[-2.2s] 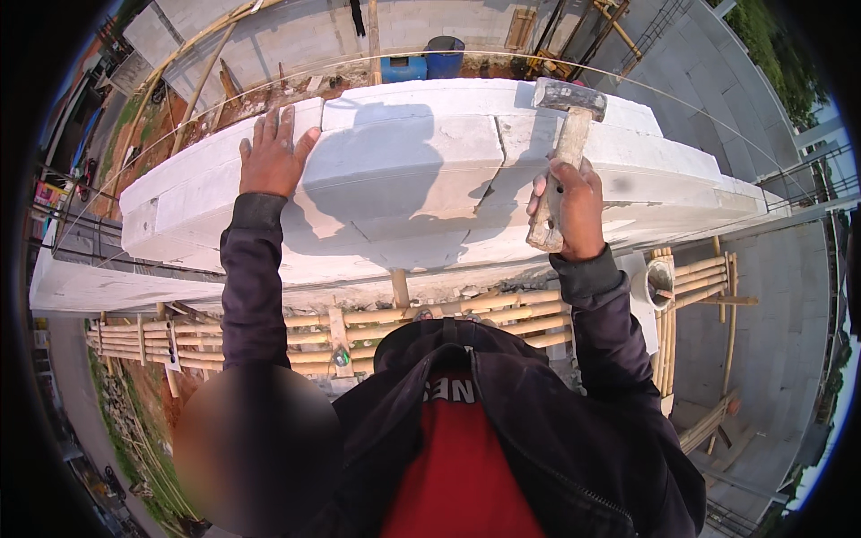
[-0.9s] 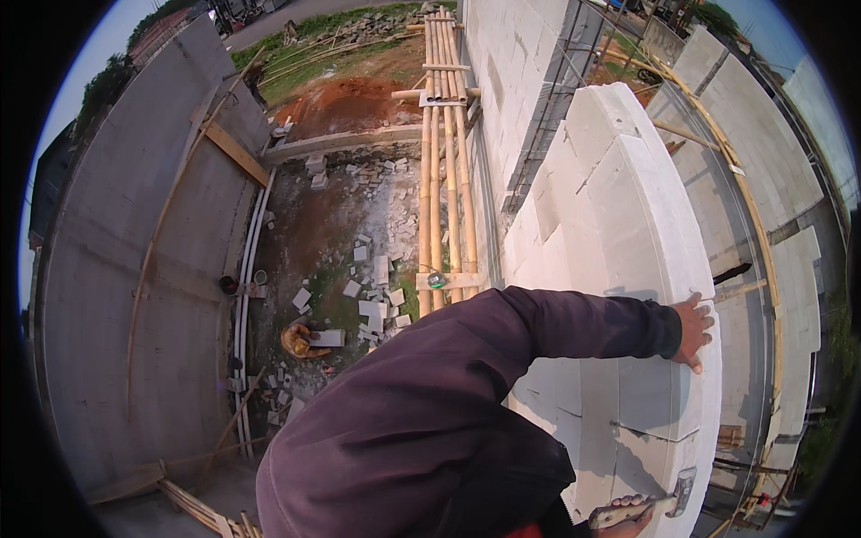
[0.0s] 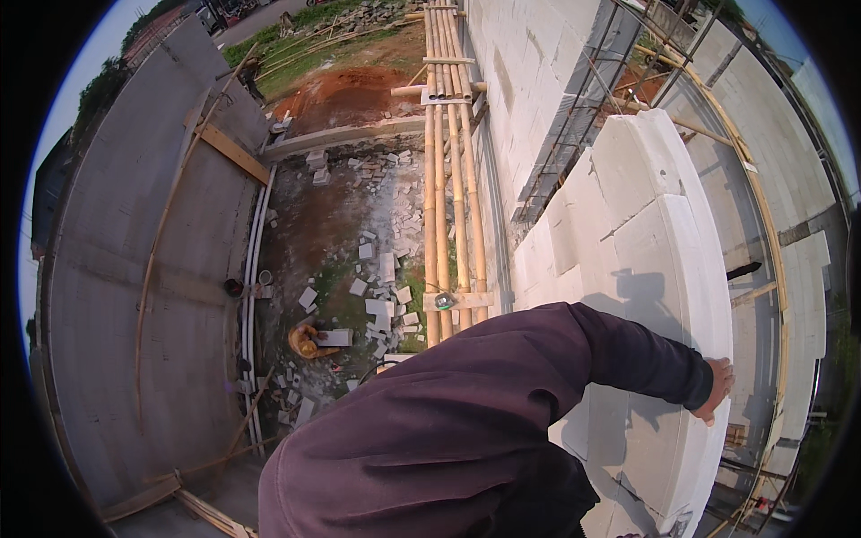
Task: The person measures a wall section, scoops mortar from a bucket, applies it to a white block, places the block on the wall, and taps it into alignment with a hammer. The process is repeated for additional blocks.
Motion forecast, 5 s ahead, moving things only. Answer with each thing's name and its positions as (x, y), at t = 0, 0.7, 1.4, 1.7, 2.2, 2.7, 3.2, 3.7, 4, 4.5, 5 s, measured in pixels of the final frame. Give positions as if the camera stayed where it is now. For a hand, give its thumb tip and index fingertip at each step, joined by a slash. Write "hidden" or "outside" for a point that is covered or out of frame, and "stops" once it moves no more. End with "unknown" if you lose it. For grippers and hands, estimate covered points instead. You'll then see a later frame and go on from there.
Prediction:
wooden-handled hammer: (674, 529) outside outside outside outside (648, 537) (655, 530) outside outside outside (663, 525)
left hand: (710, 421)/(730, 384) (694, 271)/(702, 242) (707, 287)/(715, 247) (704, 279)/(713, 242) unknown
right hand: (655, 526)/(650, 518) outside/(638, 535) outside outside outside outside/(658, 537) (651, 536)/(672, 536) outside (659, 537)/(677, 537) outside/(681, 537) (664, 531)/(682, 532)

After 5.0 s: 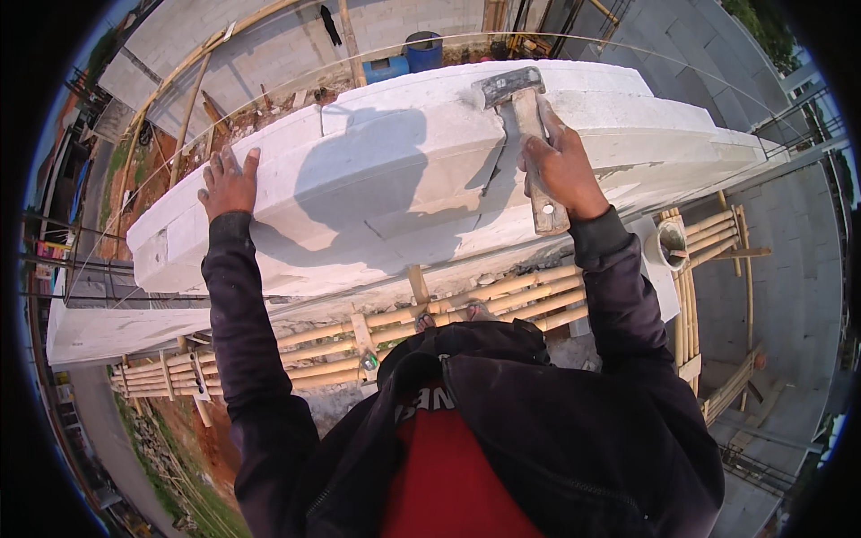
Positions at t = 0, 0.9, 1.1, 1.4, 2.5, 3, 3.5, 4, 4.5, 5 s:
wooden-handled hammer: (529, 126) (542, 116) (530, 130) (579, 159) (549, 147) (541, 150) (575, 136) (546, 139) (531, 142) (557, 111)
right hand: (535, 124)/(544, 86) (539, 121)/(555, 82) (535, 138)/(540, 103) (565, 175)/(578, 128) (554, 157)/(560, 113) (541, 171)/(545, 121) (569, 145)/(580, 101) (554, 145)/(556, 103) (539, 145)/(539, 101) (551, 115)/(561, 77)

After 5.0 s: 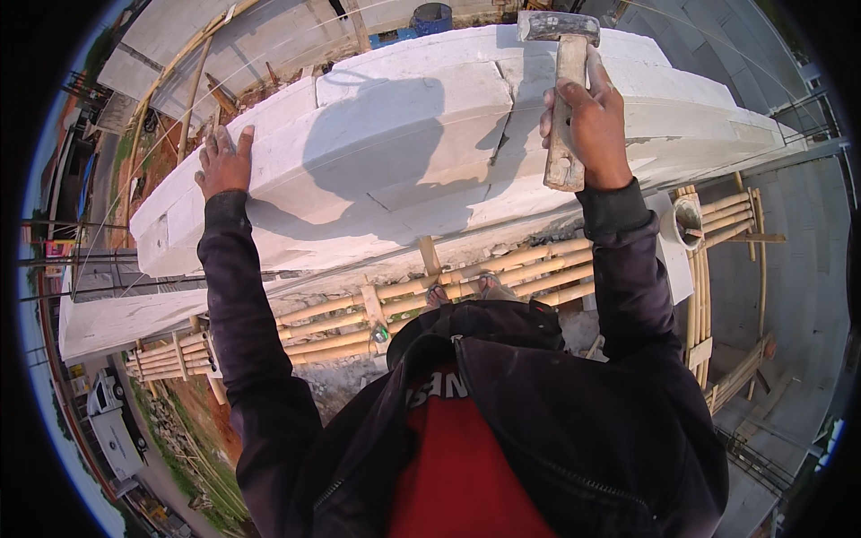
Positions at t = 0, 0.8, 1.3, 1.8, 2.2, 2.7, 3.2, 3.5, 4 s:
wooden-handled hammer: (569, 78) (534, 81) (517, 89) (528, 84) (595, 100) (604, 113) (541, 132) (536, 123) (605, 119)
right hand: (563, 82)/(572, 43) (533, 87)/(532, 44) (516, 100)/(512, 68) (513, 99)/(518, 55) (592, 107)/(603, 67) (590, 125)/(606, 80) (539, 145)/(550, 99) (532, 135)/(541, 89) (604, 138)/(615, 107)

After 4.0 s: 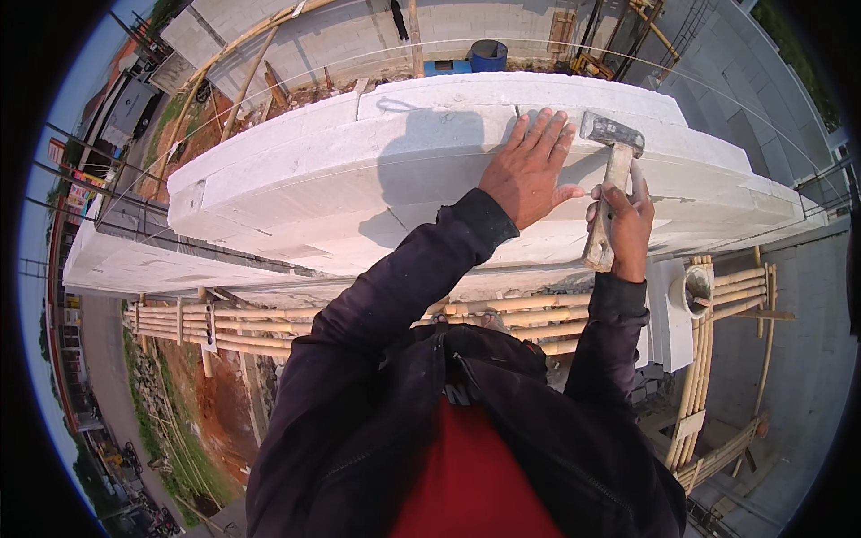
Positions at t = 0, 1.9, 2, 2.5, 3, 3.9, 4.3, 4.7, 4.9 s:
wooden-handled hammer: (613, 172) (569, 184) (590, 173) (548, 159) (568, 145) (575, 131) (549, 137) (524, 143) (565, 127)
left hand: (579, 197)/(569, 129) (289, 139)/(266, 125) stops
right hand: (607, 189)/(626, 162) (563, 197)/(594, 160) (559, 191)/(594, 155) (546, 176)/(568, 135) (553, 162)/(582, 124) (549, 146)/(576, 109) (546, 148)/(576, 111) (515, 164)/(535, 126) (536, 147)/(560, 109)

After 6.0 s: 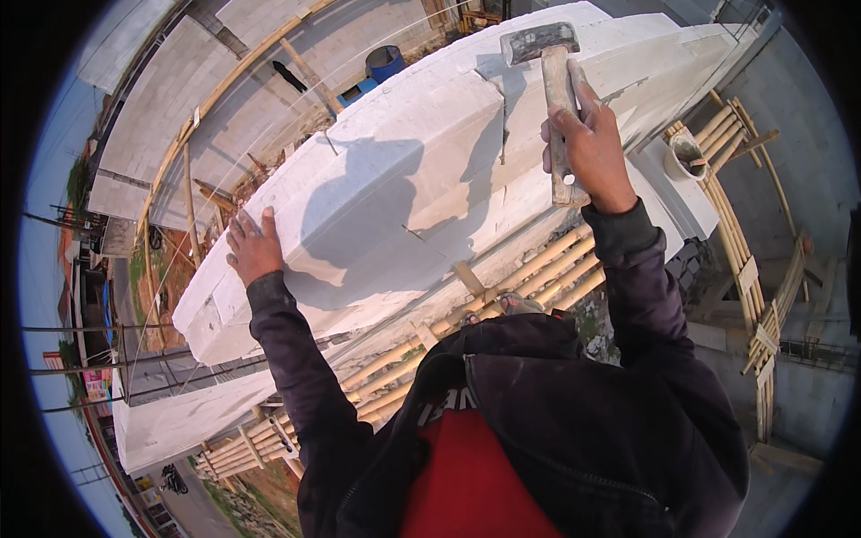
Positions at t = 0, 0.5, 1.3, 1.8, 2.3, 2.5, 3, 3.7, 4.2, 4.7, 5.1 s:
wooden-handled hammer: (557, 91) (525, 112) (528, 91) (515, 92) (498, 101) (520, 67) (473, 111) (581, 182) (586, 261) (585, 306) (582, 160)
right hand: (548, 114)/(556, 69) (536, 127)/(531, 83) (526, 115)/(521, 76) (521, 110)/(514, 71) (509, 116)/(499, 77) (514, 99)/(511, 59) (492, 122)/(481, 85) (561, 210)/(567, 202) (564, 349)/(566, 354) (577, 304)/(580, 311) (585, 173)/(579, 150)

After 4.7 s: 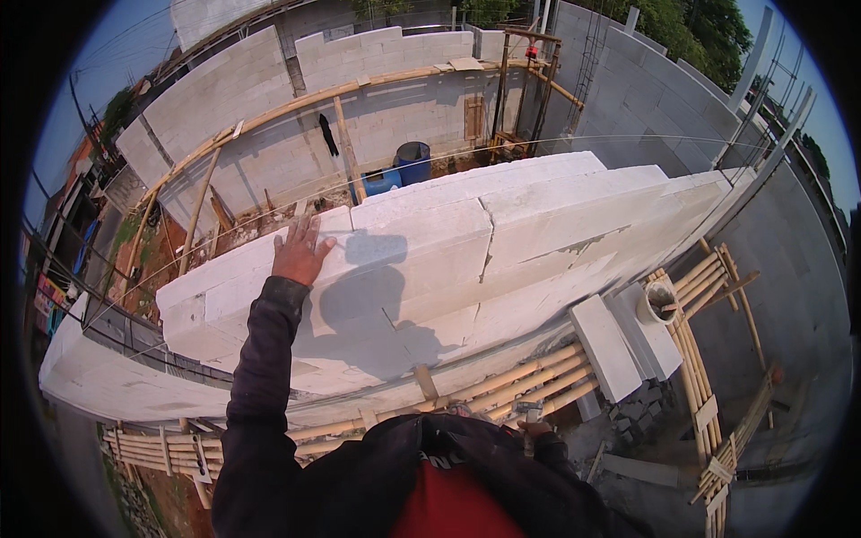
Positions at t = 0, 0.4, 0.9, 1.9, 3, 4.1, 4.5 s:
wooden-handled hammer: (529, 425) (545, 289) (519, 230) (521, 224) (494, 219) (480, 224) (490, 214)
left hand: (327, 243)/(308, 221) (225, 265)/(206, 261) unknown
right hand: (521, 421)/(523, 429) (545, 300)/(545, 281) (514, 240)/(524, 207) (509, 236)/(521, 203) (491, 223)/(496, 193) (479, 225)/(481, 196) (487, 214)/(487, 188)

